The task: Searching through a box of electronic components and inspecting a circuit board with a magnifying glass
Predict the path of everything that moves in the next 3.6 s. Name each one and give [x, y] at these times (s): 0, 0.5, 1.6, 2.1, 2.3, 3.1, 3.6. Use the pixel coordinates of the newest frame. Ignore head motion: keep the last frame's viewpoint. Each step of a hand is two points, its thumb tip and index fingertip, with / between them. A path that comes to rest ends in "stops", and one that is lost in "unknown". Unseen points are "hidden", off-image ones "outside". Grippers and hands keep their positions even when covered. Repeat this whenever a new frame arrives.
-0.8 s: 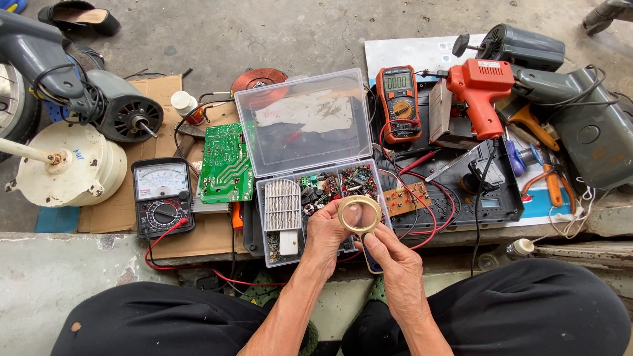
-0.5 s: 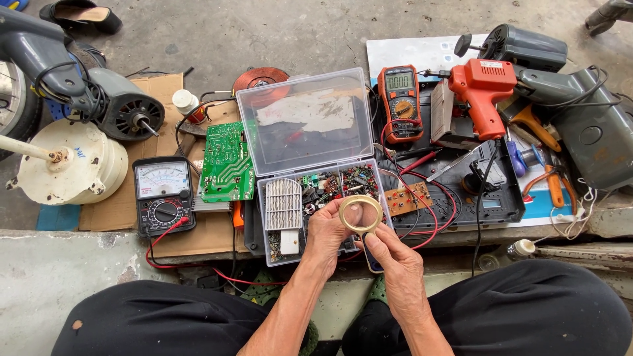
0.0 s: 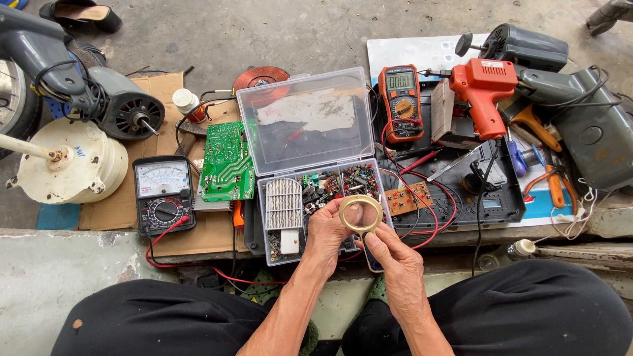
gold-rimmed magnifying glass: [362, 222] [362, 221] [442, 179] [416, 110] [416, 110] [421, 116] [420, 118]
left hand: [362, 207]/[360, 202] [362, 207]/[361, 203] [358, 225]/[360, 218] [355, 215]/[355, 208] [352, 203]/[350, 182] [357, 206]/[357, 199] [366, 210]/[367, 195]
right hand: [367, 238]/[360, 222] [367, 238]/[361, 223] [447, 199]/[437, 186] [430, 124]/[428, 129] [430, 125]/[432, 124] [439, 129]/[440, 128] [437, 130]/[439, 133]

